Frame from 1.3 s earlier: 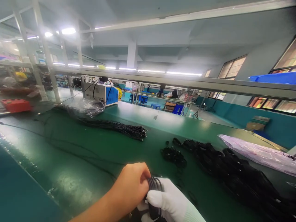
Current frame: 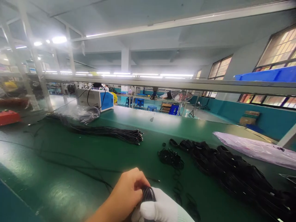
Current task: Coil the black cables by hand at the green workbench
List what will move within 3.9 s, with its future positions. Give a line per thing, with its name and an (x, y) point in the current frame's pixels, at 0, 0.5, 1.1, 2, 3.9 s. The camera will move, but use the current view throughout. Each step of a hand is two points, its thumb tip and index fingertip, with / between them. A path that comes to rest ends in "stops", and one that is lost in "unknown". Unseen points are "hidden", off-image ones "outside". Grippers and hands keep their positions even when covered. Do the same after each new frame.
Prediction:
black cable coil: (148, 199) (151, 198) (148, 208) (201, 177) (165, 193)
left hand: (143, 192)/(149, 192) (143, 221)/(142, 215) (137, 203)/(141, 206) (171, 191)/(176, 193) (151, 213)/(161, 182)
right hand: (142, 211)/(134, 212) (147, 190)/(142, 196) outside/(140, 221) (194, 169)/(187, 165) (161, 211)/(151, 180)

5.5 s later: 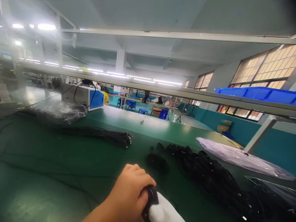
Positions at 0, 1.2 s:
black cable coil: (151, 200) (137, 198)
left hand: (143, 191)/(154, 184) (128, 194)/(136, 190)

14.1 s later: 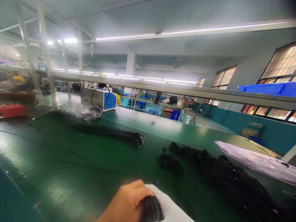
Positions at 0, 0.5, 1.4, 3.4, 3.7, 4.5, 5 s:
black cable coil: (151, 210) (149, 210) (148, 213) (171, 189) (159, 193) (170, 198) (157, 193)
left hand: (142, 203)/(154, 205) (143, 199)/(147, 191) (137, 199)/(143, 196) unknown
right hand: (146, 218)/(143, 202) (143, 211)/(133, 210) (143, 210)/(135, 211) (161, 201)/(160, 189) (151, 207)/(147, 180) (164, 203)/(157, 187) (170, 179)/(148, 182)

